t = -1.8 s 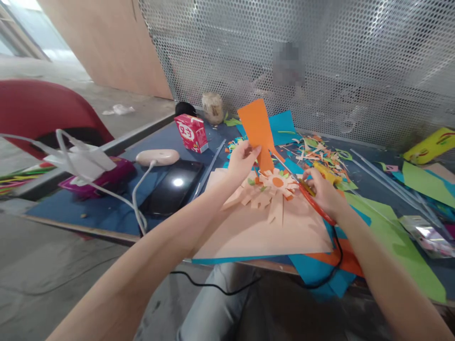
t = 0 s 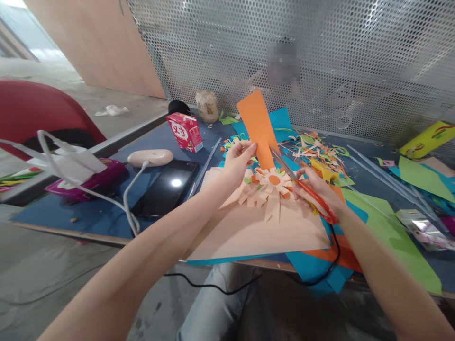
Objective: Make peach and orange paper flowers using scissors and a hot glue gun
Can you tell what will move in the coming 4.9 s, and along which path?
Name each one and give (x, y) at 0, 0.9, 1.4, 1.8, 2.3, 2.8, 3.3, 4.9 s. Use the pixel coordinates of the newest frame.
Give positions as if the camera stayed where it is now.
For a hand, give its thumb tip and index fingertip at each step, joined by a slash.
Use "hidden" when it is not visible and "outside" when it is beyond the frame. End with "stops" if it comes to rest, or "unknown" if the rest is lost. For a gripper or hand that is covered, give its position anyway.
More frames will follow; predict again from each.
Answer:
orange paper sheet: (258, 127) (274, 146) (270, 142) (270, 142) (266, 134) (270, 136) (262, 130) (268, 150)
left hand: (255, 145)/(251, 147) (276, 160)/(268, 159) (276, 162)/(267, 158) (276, 162)/(267, 159) (266, 154)/(260, 152) (249, 142)/(253, 140) (245, 139)/(247, 135) (268, 169)/(262, 147)

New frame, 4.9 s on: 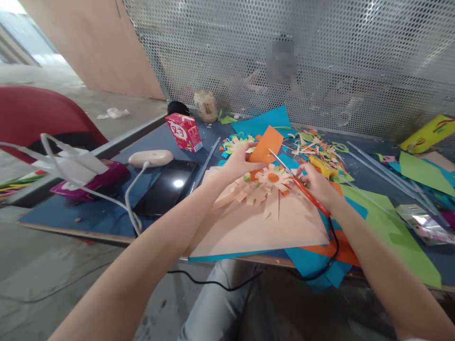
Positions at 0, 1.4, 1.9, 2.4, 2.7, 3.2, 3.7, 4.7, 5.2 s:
scissors with red and yellow handles: (297, 183) (279, 194) (279, 201) stops
orange paper sheet: (267, 148) (274, 143) stops
narrow orange paper strip: hidden hidden (265, 144) (271, 153) (267, 157) (268, 159) stops
yellow hot glue gun: (324, 170) (324, 170) (324, 170) (320, 167) (337, 152) (335, 143) (308, 157) stops
left hand: (267, 167)/(261, 146) (263, 137)/(254, 132) (263, 146)/(266, 142) (276, 151)/(267, 153) (269, 155)/(264, 156) (269, 157)/(265, 158) stops
right hand: (286, 183)/(297, 177) (282, 198)/(283, 185) (281, 193)/(284, 184) (316, 175)/(321, 174) (332, 164)/(333, 166) (319, 159)/(328, 157) (302, 169)/(301, 168) (300, 169)/(303, 166) (301, 169)/(305, 163)

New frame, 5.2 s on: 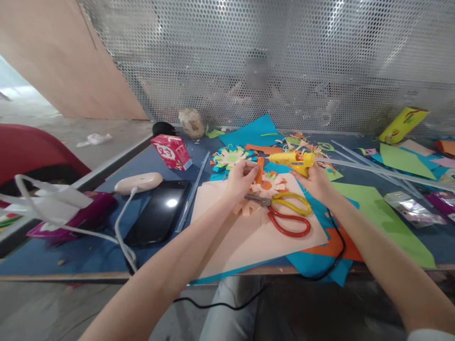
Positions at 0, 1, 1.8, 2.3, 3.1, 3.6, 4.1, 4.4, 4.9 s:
narrow orange paper strip: (259, 170) (265, 171) (268, 174) (265, 174) (267, 172) (278, 181) (279, 182) (280, 181) (281, 186)
yellow hot glue gun: (294, 160) (307, 154) (314, 147) (313, 158) (309, 167) stops
left hand: (260, 167)/(257, 169) (266, 169)/(266, 170) (269, 173)/(269, 174) (265, 170)/(265, 170) (267, 170)/(263, 170) (266, 172)/(265, 170) (257, 181)/(250, 171) (256, 176)/(253, 167) (259, 173)/(254, 160)
right hand: (291, 172)/(294, 166) (311, 153)/(299, 168) (308, 156)/(309, 164) (320, 158)/(317, 171) (293, 165)/(296, 167) (281, 177)/(282, 179) (281, 181)/(284, 182) (281, 179)/(284, 180) (281, 185)/(285, 186)

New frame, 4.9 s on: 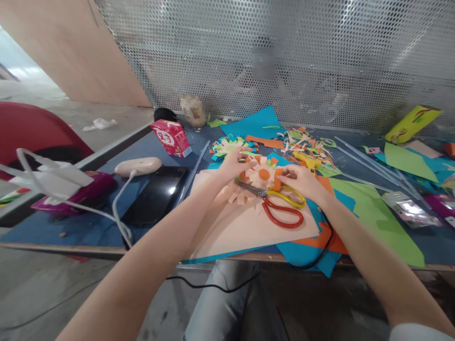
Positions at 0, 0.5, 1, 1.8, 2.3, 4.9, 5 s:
narrow orange paper strip: (278, 178) (281, 178) (288, 177) (282, 193) (280, 179) (287, 180) (288, 180)
peach and orange paper flower: (264, 174) (265, 174) (262, 161) (248, 136) (264, 148) (271, 149) (274, 151)
left hand: (257, 164)/(253, 151) (263, 171)/(251, 171) (258, 156)/(249, 158) (242, 138)/(239, 141) (258, 151)/(250, 152) (274, 158)/(262, 151) (275, 158)/(264, 151)
right hand: (279, 177)/(282, 178) (279, 176)/(285, 176) (286, 172)/(288, 172) (278, 190)/(280, 187) (278, 174)/(282, 173) (280, 171)/(280, 165) (280, 168)/(282, 166)

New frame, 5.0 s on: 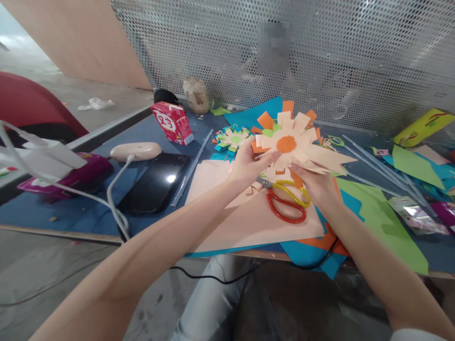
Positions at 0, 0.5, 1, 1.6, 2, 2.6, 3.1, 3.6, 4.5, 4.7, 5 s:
narrow orange paper strip: (296, 177) (291, 156) (293, 157) (295, 159) (290, 156) (287, 148) (285, 139) (286, 144) (285, 150) (287, 151) (290, 152)
peach and orange paper flower: (287, 145) (293, 185) (294, 164) (271, 136) (266, 132) (288, 157) (292, 173) (288, 177) (289, 172) (292, 167) (298, 159)
left hand: (286, 153)/(273, 144) (292, 174)/(279, 171) (291, 171)/(284, 161) (275, 150)/(267, 153) (269, 145)/(263, 144) (280, 161)/(278, 158) (276, 172)/(284, 170) (280, 174)/(282, 156) (283, 178)/(283, 145) (278, 174)/(285, 144) (278, 166)/(281, 130)
right hand: (290, 165)/(291, 162) (315, 169)/(301, 165) (301, 167)/(297, 166) (288, 165)/(287, 162) (300, 158)/(294, 168) (301, 168)/(306, 146) (310, 191)/(298, 169) (302, 189)/(295, 178) (298, 178)/(294, 170) (301, 173)/(298, 166) (303, 166)/(304, 160)

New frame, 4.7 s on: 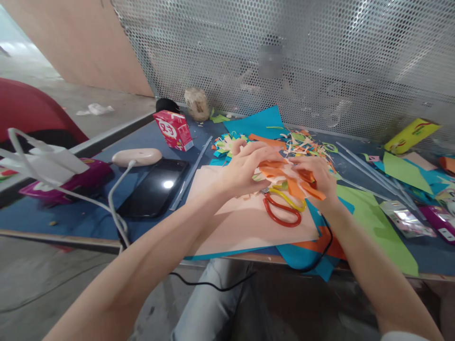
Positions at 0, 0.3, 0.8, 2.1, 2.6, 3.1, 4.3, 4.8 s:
narrow orange paper strip: (282, 158) (284, 159) (288, 161) hidden (286, 193) hidden (297, 137) (268, 124)
peach and orange paper flower: (287, 172) (292, 166) (323, 150) hidden (317, 164) (335, 149) (298, 164) (272, 152)
left hand: (273, 179)/(280, 151) (274, 172)/(275, 139) (259, 146)/(253, 138) (279, 172)/(282, 156) (278, 173)/(284, 161) (285, 186)/(294, 185) (268, 150)/(277, 159) (268, 155)/(254, 143)
right hand: (295, 179)/(292, 171) (297, 172)/(298, 166) (318, 159)/(312, 159) unknown

